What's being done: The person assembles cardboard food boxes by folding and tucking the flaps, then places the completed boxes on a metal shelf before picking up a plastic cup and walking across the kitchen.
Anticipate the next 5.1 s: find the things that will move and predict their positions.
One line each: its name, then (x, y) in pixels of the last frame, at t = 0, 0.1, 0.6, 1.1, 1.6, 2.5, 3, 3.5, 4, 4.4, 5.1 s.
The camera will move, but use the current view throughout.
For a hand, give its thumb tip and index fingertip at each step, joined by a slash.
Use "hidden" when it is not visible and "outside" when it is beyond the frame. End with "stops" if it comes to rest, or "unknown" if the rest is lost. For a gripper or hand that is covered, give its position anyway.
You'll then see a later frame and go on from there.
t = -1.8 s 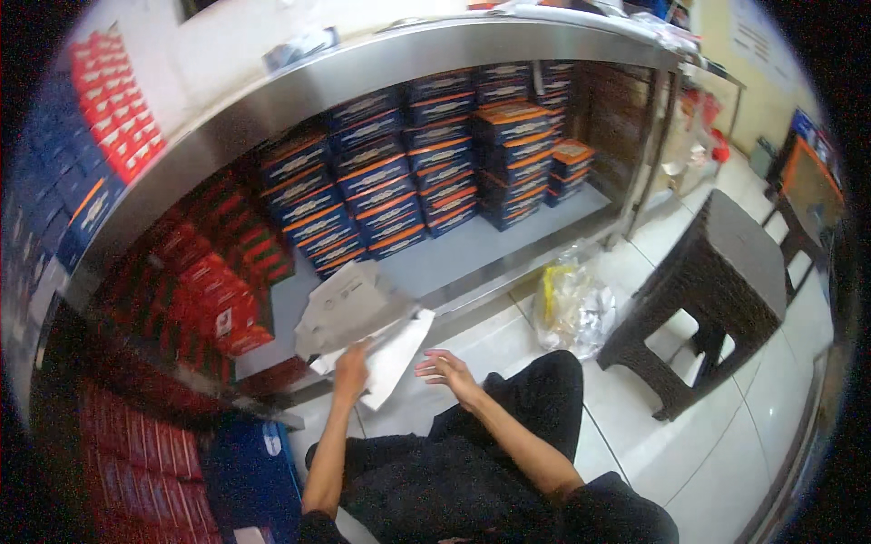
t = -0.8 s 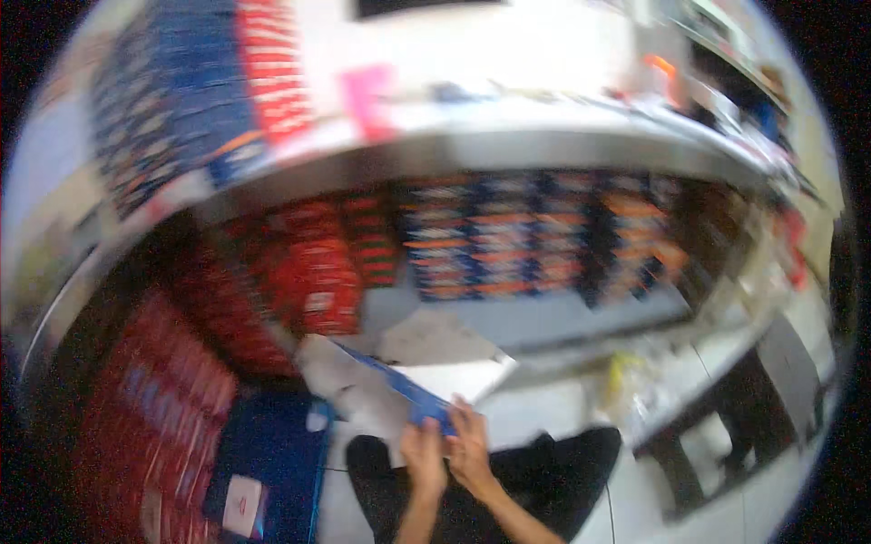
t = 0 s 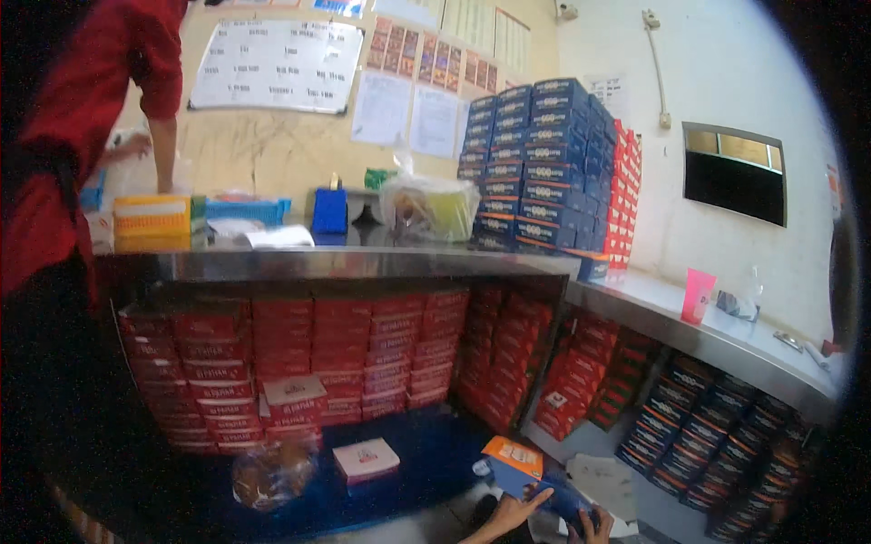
blue and orange cardboard food box: (531, 479) (532, 492) outside (620, 492) (620, 486) (642, 477) (636, 498) (615, 515) (590, 524) outside (611, 542)
left hand: (544, 491)/(537, 484) (554, 505)/(544, 499) outside (581, 513)/(586, 511) (590, 498)/(585, 491) (576, 500)/(572, 499) (573, 511)/(560, 512) (545, 503)/(545, 489) (545, 527)/(543, 497) outside/(570, 521) outside/(564, 532)
right hand: (570, 529)/(578, 510) (568, 529)/(581, 511) outside outside/(597, 533) (610, 514)/(622, 500) (602, 530)/(614, 509) (596, 539)/(616, 520) outside/(648, 541) outside/(606, 536) outside outside

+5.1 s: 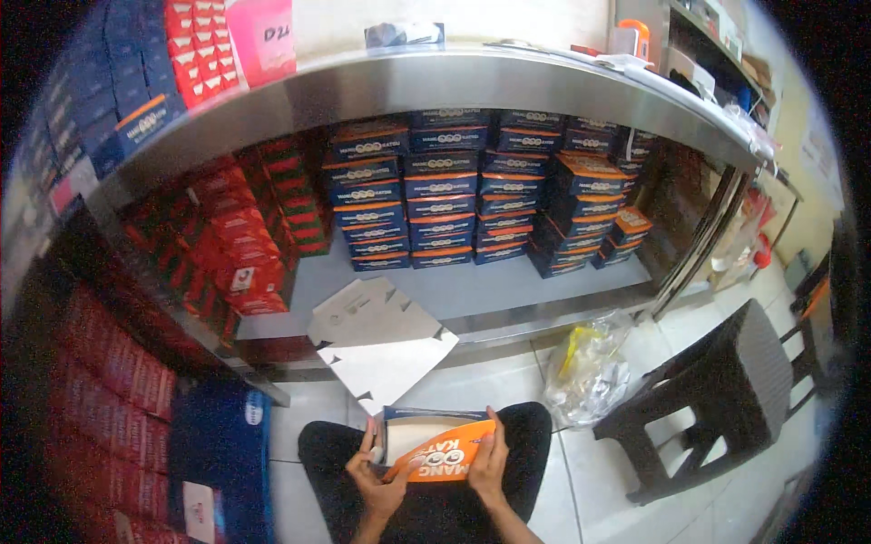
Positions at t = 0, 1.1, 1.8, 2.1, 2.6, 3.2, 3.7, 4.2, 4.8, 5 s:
blue and orange cardboard food box: (435, 446) (359, 449) (374, 137) (345, 126) (371, 118) (340, 129) (358, 128) stops
left hand: (416, 459)/(375, 446) (372, 452)/(334, 409) (294, 286)/(289, 263) (333, 140)/(300, 136) (409, 146)/(391, 105) (341, 172)/(318, 147) (502, 342)/(519, 308) (504, 348)/(521, 324) (530, 342)/(528, 332) (494, 389)/(489, 362)
right hand: (492, 431)/(491, 410) (420, 444)/(421, 432) (365, 164)/(375, 148) (436, 302)/(435, 281) (477, 338)/(476, 337) (497, 315)/(500, 307) (656, 179)/(663, 185) (638, 143)/(646, 139) (576, 350)/(583, 342) (517, 434)/(538, 422)

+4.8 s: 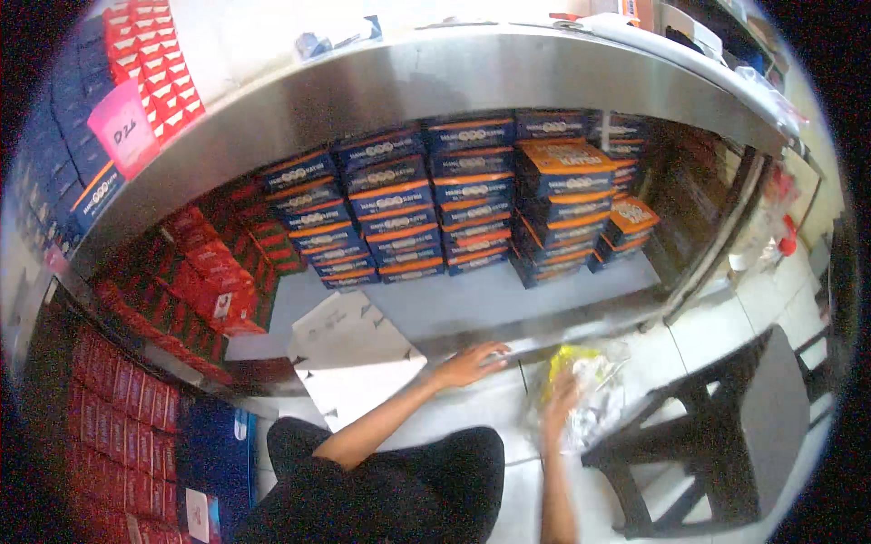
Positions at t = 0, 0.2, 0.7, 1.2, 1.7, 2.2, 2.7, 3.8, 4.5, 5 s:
blue and orange cardboard food box: (354, 358) (354, 358) (354, 358) (341, 358) (351, 352) (328, 336) (310, 404) (271, 432) (302, 424) (320, 423)
left hand: (491, 370)/(493, 356) (447, 423)/(441, 394) (322, 438)/(315, 414) (365, 409)/(358, 387) (335, 387)/(342, 373) (282, 373)/(278, 374) (272, 427)/(295, 415) (290, 452)/(301, 448) (326, 459)/(334, 462) (315, 458)/(309, 441)
right hand: (547, 377)/(558, 365) (476, 468)/(502, 455) (471, 503)/(472, 486) (309, 513)/(306, 504) (394, 469)/(394, 465) (340, 437)/(351, 419) (330, 462)/(319, 442) (317, 484)/(310, 460) (337, 476)/(332, 455) (353, 476)/(338, 465)

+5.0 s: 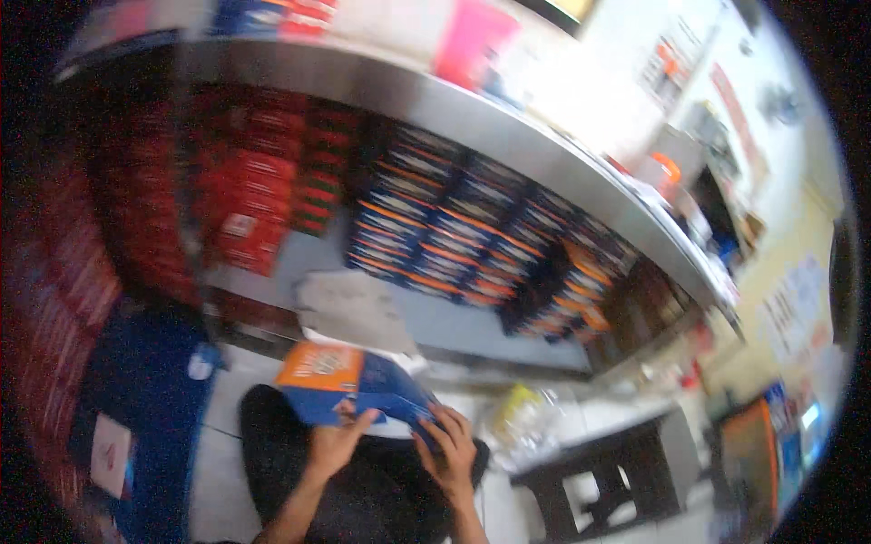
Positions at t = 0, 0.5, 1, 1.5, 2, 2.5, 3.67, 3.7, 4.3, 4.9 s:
blue and orange cardboard food box: (357, 386) (376, 418) (418, 377) (392, 427) (402, 388) (422, 391) (390, 408) (390, 405) (369, 411) (349, 420)
left hand: (375, 416)/(366, 399) (418, 432)/(404, 416) (364, 431)/(371, 417) (370, 397)/(363, 394) (347, 399)/(335, 382) (386, 397)/(383, 385) (348, 433)/(316, 388) (341, 426)/(306, 382) (354, 423)/(304, 378) (306, 434)/(272, 389)
right hand: (417, 438)/(423, 422) (426, 437)/(446, 418) (460, 429)/(488, 393) (410, 436)/(424, 418) (400, 430)/(415, 412) (403, 430)/(428, 412) (443, 427)/(446, 403) (444, 426)/(444, 402) (405, 410)/(398, 390) (362, 421)/(367, 378)

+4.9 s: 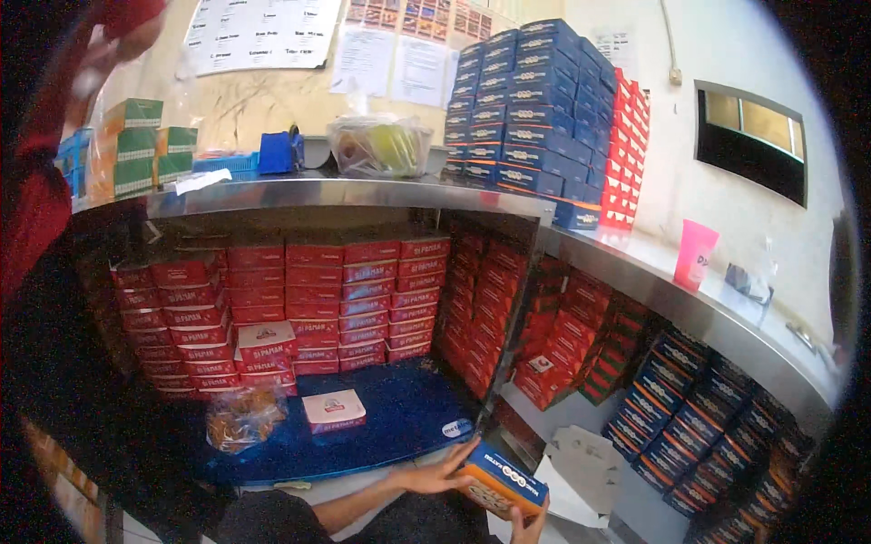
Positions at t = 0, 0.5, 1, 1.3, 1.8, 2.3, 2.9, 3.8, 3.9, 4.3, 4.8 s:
blue and orange cardboard food box: (502, 481) (495, 511) (486, 541) outside (614, 468) (608, 453) (607, 443) stops
blue and orange cardboard food box: (581, 475) (581, 475) (581, 475) (581, 475) (525, 452) (525, 448) (532, 451) (541, 446) (510, 449) (471, 424) (499, 459)
left hand: (471, 469)/(478, 439) (475, 503)/(478, 467) (493, 529)/(494, 519) (555, 512)/(573, 489) (490, 489)/(521, 485) (499, 490)/(514, 482) (506, 483)/(515, 476) (503, 484)/(512, 481) (489, 453)/(501, 454) (478, 454)/(477, 451) (504, 477)/(512, 473)
right hand: (510, 505)/(540, 486) (503, 537)/(536, 522) outside outside (604, 470)/(597, 473) (607, 474)/(618, 481) (587, 455)/(597, 442) (535, 483)/(558, 477) (504, 483)/(519, 467) (466, 475)/(476, 455) (490, 505)/(517, 486)

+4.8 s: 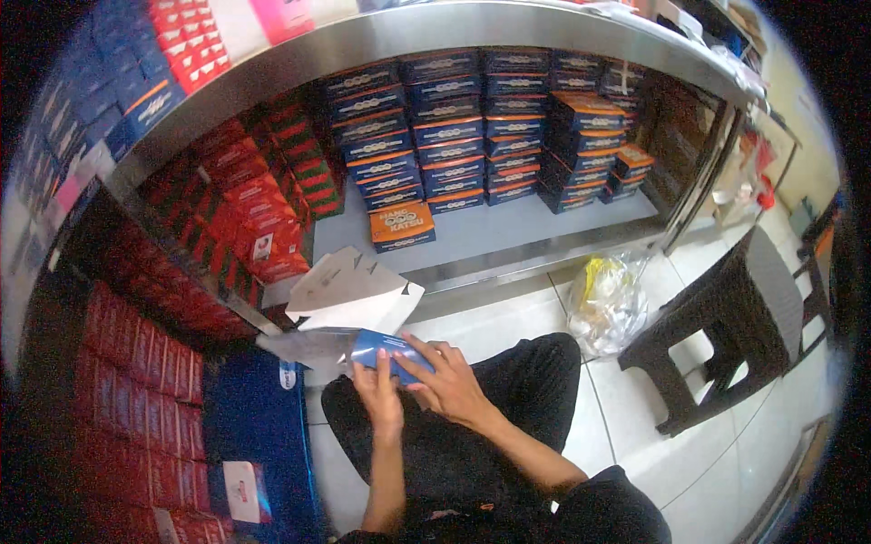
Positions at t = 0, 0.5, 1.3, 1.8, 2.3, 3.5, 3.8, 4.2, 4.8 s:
blue and orange cardboard food box: (351, 351) (370, 338) (375, 374) (384, 318) (383, 382) (354, 332) (445, 300) (419, 355) (407, 374)
left hand: (378, 356)/(376, 344) (372, 357)/(369, 336) (387, 371)/(369, 353) (380, 390)/(380, 380) (388, 373)/(382, 369) (379, 354)/(372, 355) (356, 372)/(333, 351) (349, 401)/(325, 343) (418, 391)/(388, 368)
right hand: (409, 386)/(398, 348) (429, 370)/(417, 336) (421, 386)/(427, 350) (442, 373)/(445, 323) (424, 389)/(417, 371) (395, 368)/(399, 346) (478, 328)/(510, 295) (452, 360)/(452, 333) (437, 391)/(456, 350)

